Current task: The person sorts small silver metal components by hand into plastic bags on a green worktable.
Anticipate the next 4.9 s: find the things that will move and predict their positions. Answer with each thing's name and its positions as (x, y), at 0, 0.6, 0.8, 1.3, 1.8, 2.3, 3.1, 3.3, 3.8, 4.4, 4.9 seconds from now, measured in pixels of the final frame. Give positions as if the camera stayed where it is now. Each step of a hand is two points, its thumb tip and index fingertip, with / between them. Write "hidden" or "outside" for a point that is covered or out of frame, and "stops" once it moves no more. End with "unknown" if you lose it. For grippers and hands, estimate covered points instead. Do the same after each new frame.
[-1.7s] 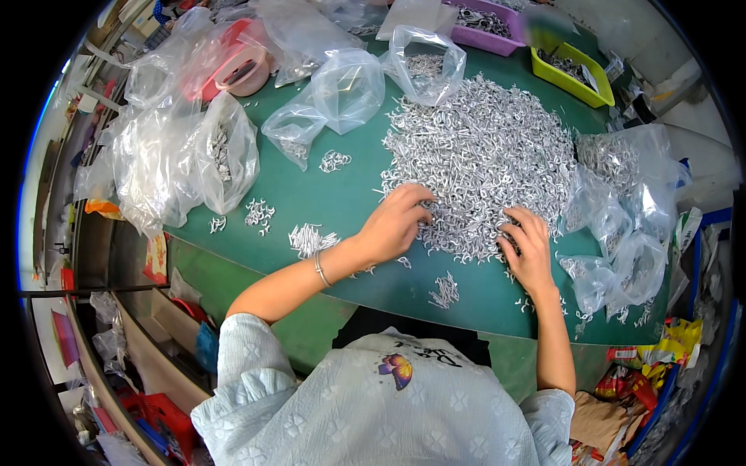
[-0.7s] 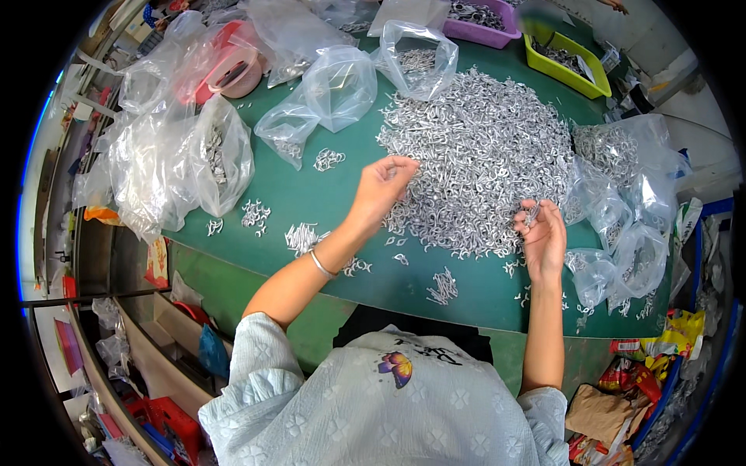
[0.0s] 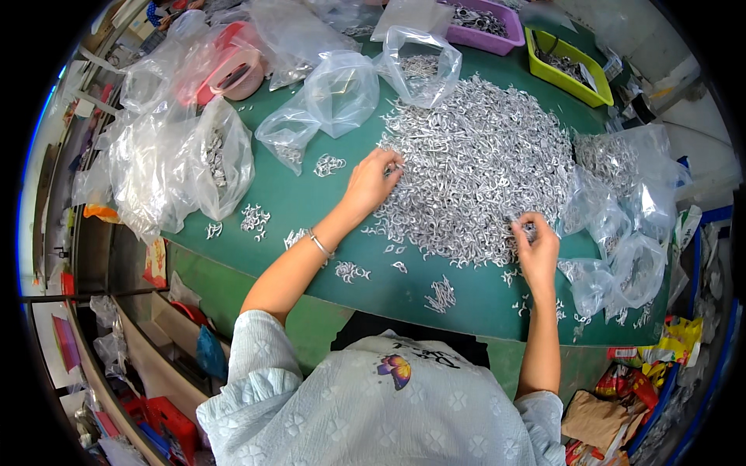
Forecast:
bunch of silver metal components: (392, 169) (387, 159) (385, 155) (381, 146) (428, 203) (472, 239) (474, 227) hidden hidden hidden (423, 347)
small bunch of silver metal pieces: (528, 231) (541, 226) (541, 223) (530, 220) (544, 222) hidden hidden hidden hidden hidden hidden
left hand: (400, 173)/(399, 162) (390, 159)/(387, 162) (404, 157)/(387, 157) (398, 145)/(389, 142) (443, 180)/(451, 187) (472, 204)/(495, 223) (486, 204)/(493, 213) (498, 192)/(514, 199) (445, 218)/(457, 227) (400, 280)/(405, 290) (437, 334)/(439, 341)
right hand: (515, 227)/(523, 216) (532, 221)/(539, 223) (537, 218)/(541, 218) (533, 216)/(528, 213) (546, 222)/(543, 221) (470, 247)/(471, 225) (539, 161)/(544, 152) (529, 163)/(538, 149) (369, 268)/(364, 247) (352, 333)/(347, 321) (455, 312)/(454, 306)

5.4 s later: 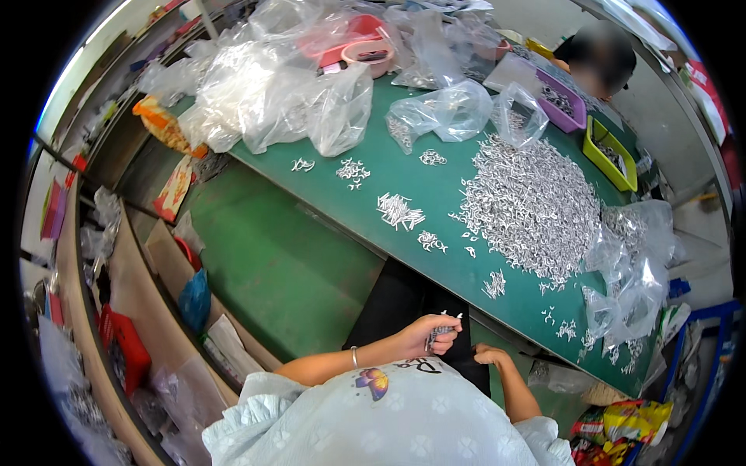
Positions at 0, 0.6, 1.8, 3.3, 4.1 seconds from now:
bunch of silver metal components: (437, 336) (397, 322) (472, 205) (533, 232) (578, 275)
left hand: (457, 321)/(456, 331) (412, 305)/(415, 313) (483, 209)/(476, 210) (542, 242)/(540, 239) (584, 279)/(579, 277)
right hand: (476, 360)/(473, 359) (470, 366)/(466, 362) (466, 371)/(461, 374) (538, 350)/(533, 342) (559, 317)/(564, 310)

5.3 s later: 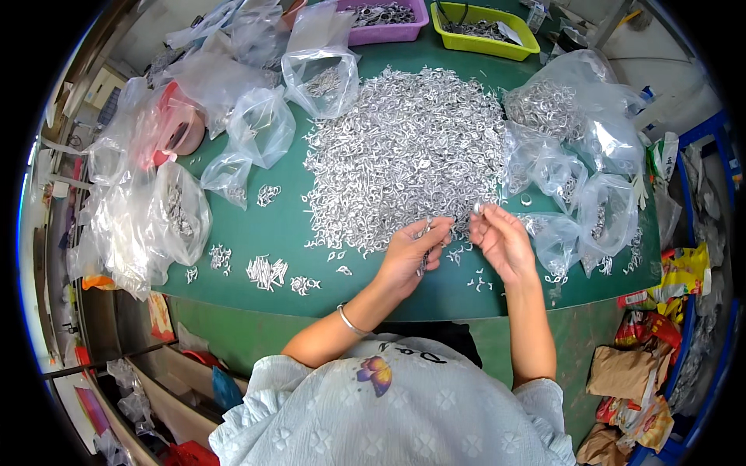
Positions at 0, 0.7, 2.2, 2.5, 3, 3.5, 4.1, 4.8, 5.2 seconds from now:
bunch of silver metal components: (424, 247) (396, 274) (360, 228) (356, 229) (347, 230) hidden hidden hidden (338, 139)
small bunch of silver metal pieces: hidden hidden hidden hidden hidden hidden hidden (471, 121) (429, 100)
left hand: (443, 226)/(452, 225) (403, 242)/(417, 247) (365, 230)/(360, 218) (359, 228)/(354, 218) (350, 229)/(348, 217) (383, 217)/(388, 199) (372, 209)/(377, 196) (375, 129)/(375, 122) (357, 134)/(354, 144)
right hand: (488, 208)/(480, 209) (466, 213)/(470, 195) (406, 235)/(397, 211) (372, 206)/(363, 184) (432, 216)/(424, 204) (427, 174)/(430, 152) (451, 143)/(462, 143) (469, 119)/(464, 115) (425, 104)/(424, 94)

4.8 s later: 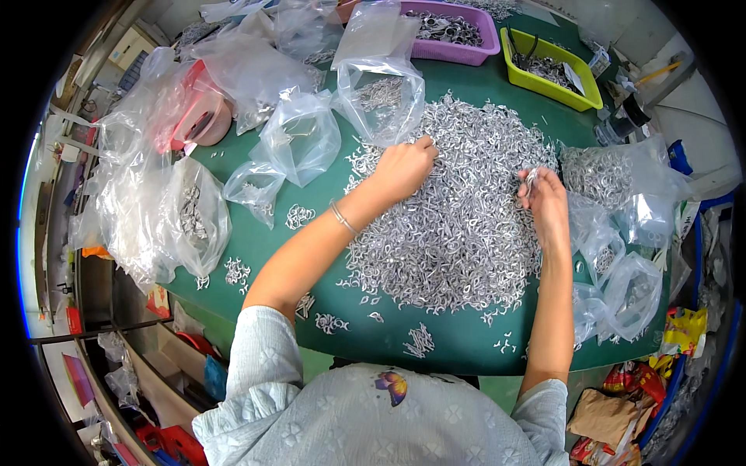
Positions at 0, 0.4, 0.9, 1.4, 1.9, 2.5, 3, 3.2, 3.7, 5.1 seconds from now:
bunch of silver metal components: hidden (387, 168) (382, 174) (377, 181) (372, 187) (397, 212) (404, 219) (402, 224) (397, 242) (363, 258)
small bunch of silver metal pieces: (530, 178) (489, 140) (528, 168) (552, 191) (562, 168) (554, 171) (548, 170) (546, 170) (540, 170) hidden
left hand: (428, 163)/(429, 155) (411, 169)/(405, 178) (395, 175)/(386, 164) (388, 171)/(379, 163) (395, 170)/(400, 170) (413, 203)/(432, 184) (424, 211)/(438, 191) (426, 216)/(440, 192) (405, 204)/(421, 202) (355, 219)/(367, 214)
right hand: (529, 176)/(524, 170) (484, 143)/(484, 133) (533, 143)/(525, 138) (549, 192)/(556, 189) (558, 156)/(555, 162) (553, 152)/(548, 157) (523, 162)/(539, 164) (521, 164)/(535, 160) (541, 157)/(538, 157) (399, 280)/(416, 224)

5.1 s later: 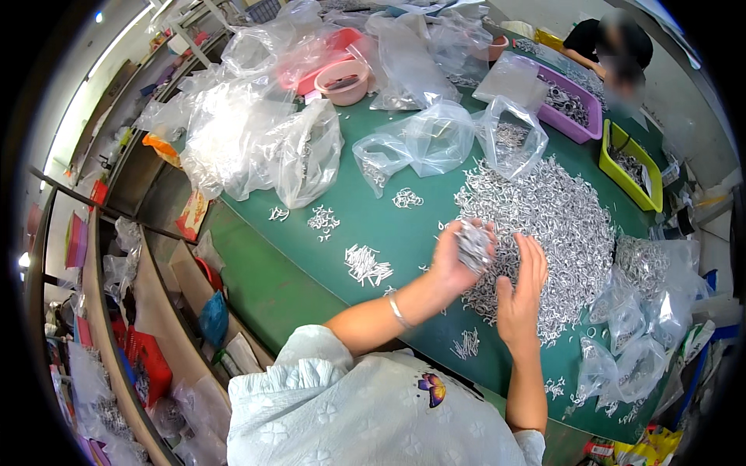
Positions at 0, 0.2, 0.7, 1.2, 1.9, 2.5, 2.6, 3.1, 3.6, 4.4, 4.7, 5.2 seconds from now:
bunch of silver metal components: (473, 246) (375, 179) (297, 128) (307, 145) hidden hidden hidden hidden hidden hidden hidden hidden
handful of curved silver parts: hidden hidden hidden hidden hidden hidden hidden (572, 188) (563, 184) (560, 200) (545, 226) (532, 270)
left hand: (461, 219)/(474, 219) (359, 165)/(368, 159) (261, 131)/(268, 128) (405, 181)/(398, 154) (490, 313)/(515, 293) (555, 163)/(544, 147) (557, 164)/(542, 153) (569, 183)/(545, 170) (568, 200)/(552, 169) (557, 221)/(566, 181) (535, 237)/(559, 211) (510, 260)/(529, 257)
right hand: (495, 274)/(521, 237) (516, 282)/(531, 252) (513, 297)/(522, 273) (525, 310)/(545, 288) (550, 284)/(574, 266) (598, 196)/(607, 199) (598, 193)/(606, 197) (590, 183)/(591, 193) (579, 178)/(572, 190) (573, 190)/(568, 197) (553, 221)/(556, 221) (541, 291)/(544, 283)

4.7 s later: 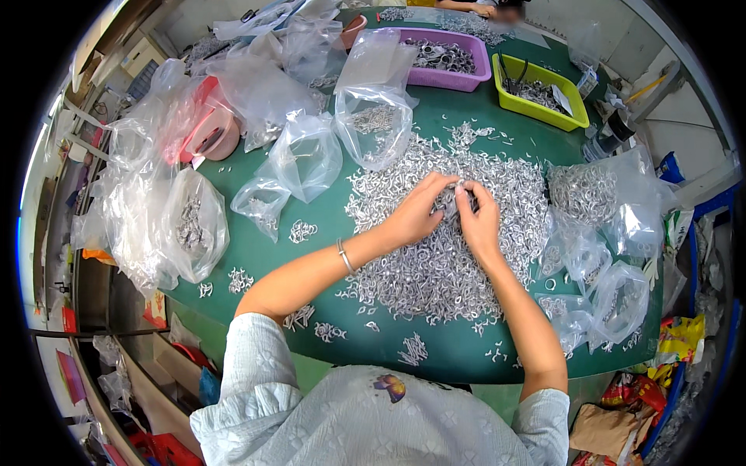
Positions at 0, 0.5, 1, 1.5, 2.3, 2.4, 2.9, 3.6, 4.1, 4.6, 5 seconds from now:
handful of curved silver parts: (451, 199) (451, 253) hidden hidden hidden hidden hidden hidden hidden hidden hidden
small flat silver piece: hidden hidden hidden (445, 225) (535, 304) (604, 322) (616, 320) hidden hidden hidden hidden
small silver metal piece: hidden hidden hidden hidden hidden hidden hidden hidden (423, 244) (450, 257) (580, 277)
left hand: (444, 216)/(459, 178) (423, 253)/(440, 243) (441, 235)/(447, 219) (442, 234)/(447, 216) (485, 298)/(504, 276) (469, 283)/(486, 263) (422, 260)/(429, 243) (436, 243)/(435, 236) (421, 251)/(422, 244) (431, 271)/(441, 253) (430, 288)/(447, 279)
right hand: (458, 191)/(463, 188) (470, 270)/(471, 261) (490, 244)/(488, 229) (510, 231)/(512, 223) (540, 312)/(542, 306) (601, 329)/(606, 326) (617, 323)/(620, 321) (503, 294)/(507, 282) (457, 255)/(467, 241) (462, 263)/(459, 257) (580, 282)/(582, 280)

